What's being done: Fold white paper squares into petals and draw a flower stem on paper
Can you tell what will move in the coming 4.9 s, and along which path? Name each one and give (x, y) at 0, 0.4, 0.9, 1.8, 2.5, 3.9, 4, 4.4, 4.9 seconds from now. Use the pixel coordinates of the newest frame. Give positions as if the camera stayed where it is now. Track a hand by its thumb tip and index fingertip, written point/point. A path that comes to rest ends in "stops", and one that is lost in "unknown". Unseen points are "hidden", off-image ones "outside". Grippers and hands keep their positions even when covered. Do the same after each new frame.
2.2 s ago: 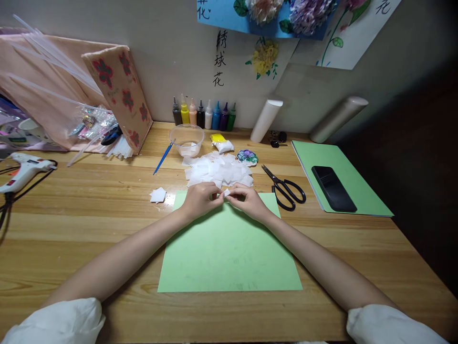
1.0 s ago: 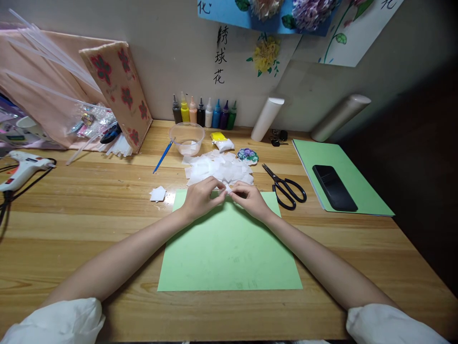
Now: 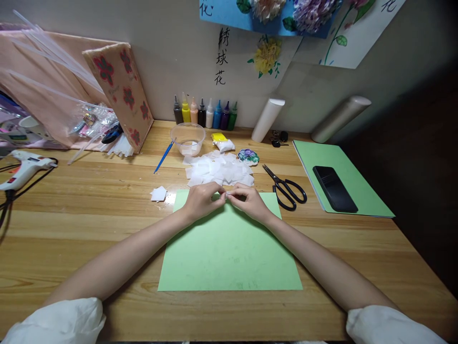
left hand: (223, 194)/(223, 194) (218, 187)/(218, 189) (224, 189)/(225, 186) (226, 192)/(227, 191) (223, 187)/(221, 190) (226, 192)/(225, 194) (226, 193)/(225, 194) (226, 193)/(226, 194) (216, 182)/(218, 182)

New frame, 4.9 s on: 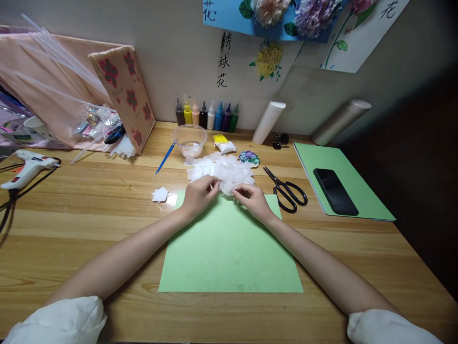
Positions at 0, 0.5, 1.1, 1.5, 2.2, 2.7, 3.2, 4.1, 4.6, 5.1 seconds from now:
small stack of white paper squares: (160, 194) (160, 194) (163, 194) (178, 186) (229, 192) stops
left hand: (217, 183)/(219, 183) (178, 180)/(179, 180) (161, 197)/(163, 193) (178, 187)/(176, 187) (228, 190)/(223, 194) (226, 191)/(222, 183) (228, 194)/(226, 196) (227, 196)/(224, 199) stops
right hand: (232, 191)/(232, 194) (236, 194)/(230, 176) (232, 198)/(223, 183) (233, 195)/(226, 182) (230, 195)/(228, 198) stops

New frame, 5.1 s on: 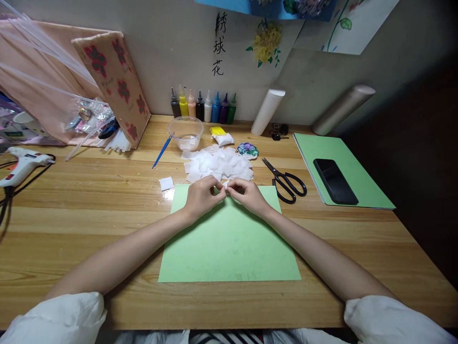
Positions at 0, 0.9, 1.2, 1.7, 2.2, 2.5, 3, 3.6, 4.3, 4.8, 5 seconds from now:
left hand: (224, 190)/(221, 192) (221, 188)/(219, 191) (213, 177)/(211, 180) (222, 184)/(222, 182) (225, 187)/(224, 186) (225, 188)/(224, 186) (226, 188)/(224, 186) (195, 163)/(194, 163) (226, 187)/(225, 185) (199, 164)/(199, 165) (216, 173)/(217, 173)

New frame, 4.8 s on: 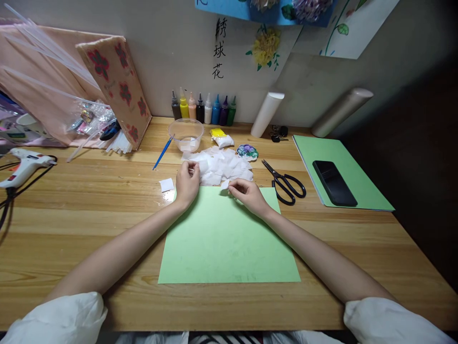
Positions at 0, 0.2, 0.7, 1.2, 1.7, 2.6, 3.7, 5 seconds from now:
left hand: (199, 166)/(199, 166) (216, 175)/(217, 175) (225, 186)/(223, 187) (202, 166)/(201, 163) (224, 185)/(225, 186) (227, 188)/(228, 185) (227, 189)/(228, 185) (215, 176)/(216, 178)

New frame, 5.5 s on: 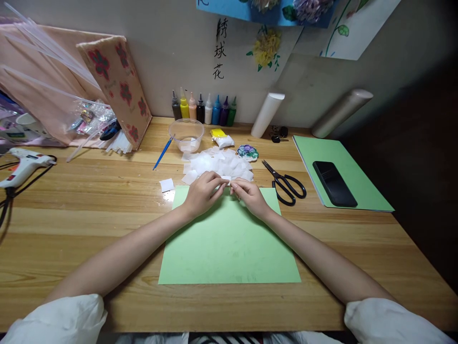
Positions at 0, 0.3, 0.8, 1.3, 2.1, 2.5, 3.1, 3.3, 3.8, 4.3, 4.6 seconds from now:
left hand: (224, 186)/(228, 183) (225, 187)/(225, 186) (224, 189)/(223, 191) (226, 190)/(225, 190) (214, 175)/(214, 180) (210, 173)/(210, 177) (218, 181)/(218, 184) (221, 185)/(222, 186) (220, 186)/(222, 185) (224, 189)/(226, 187) (224, 190)/(223, 190)
right hand: (233, 184)/(233, 196) (230, 187)/(231, 199) (228, 191)/(223, 195) (228, 190)/(225, 194) (234, 183)/(231, 190) (240, 181)/(237, 180) (227, 195)/(218, 191) (228, 190)/(221, 191) (228, 188)/(223, 192) (229, 187)/(226, 194) (229, 189)/(224, 196)

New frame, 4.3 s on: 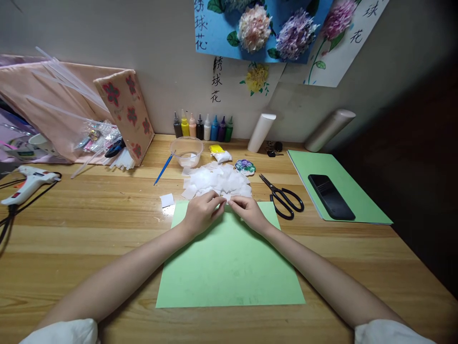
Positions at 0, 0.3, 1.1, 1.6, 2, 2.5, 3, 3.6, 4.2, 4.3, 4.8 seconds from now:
small stack of white paper squares: (227, 200) (226, 200) (225, 202) (227, 202) (226, 200) (237, 192) hidden hidden hidden hidden hidden
small stack of white paper squares: (167, 200) (167, 200) (167, 200) (167, 200) (167, 200) (167, 200) (182, 197) (205, 193) (222, 204) (223, 201) (223, 199)
left hand: (224, 204)/(225, 202) (223, 205)/(223, 205) (221, 206)/(220, 208) (225, 208)/(225, 204) (220, 200)/(220, 203) (204, 184)/(207, 182) (175, 197)/(177, 193) (211, 197)/(201, 199) (225, 203)/(225, 206) (225, 200)/(222, 204) (222, 200)/(220, 196)
right hand: (228, 202)/(226, 209) (228, 204)/(223, 211) (227, 207)/(223, 213) (228, 205)/(223, 209) (229, 206)/(229, 210) (238, 194)/(236, 187) (237, 200)/(236, 178) (228, 206)/(223, 202) (224, 211)/(226, 210) (225, 207)/(227, 209) (229, 202)/(228, 210)

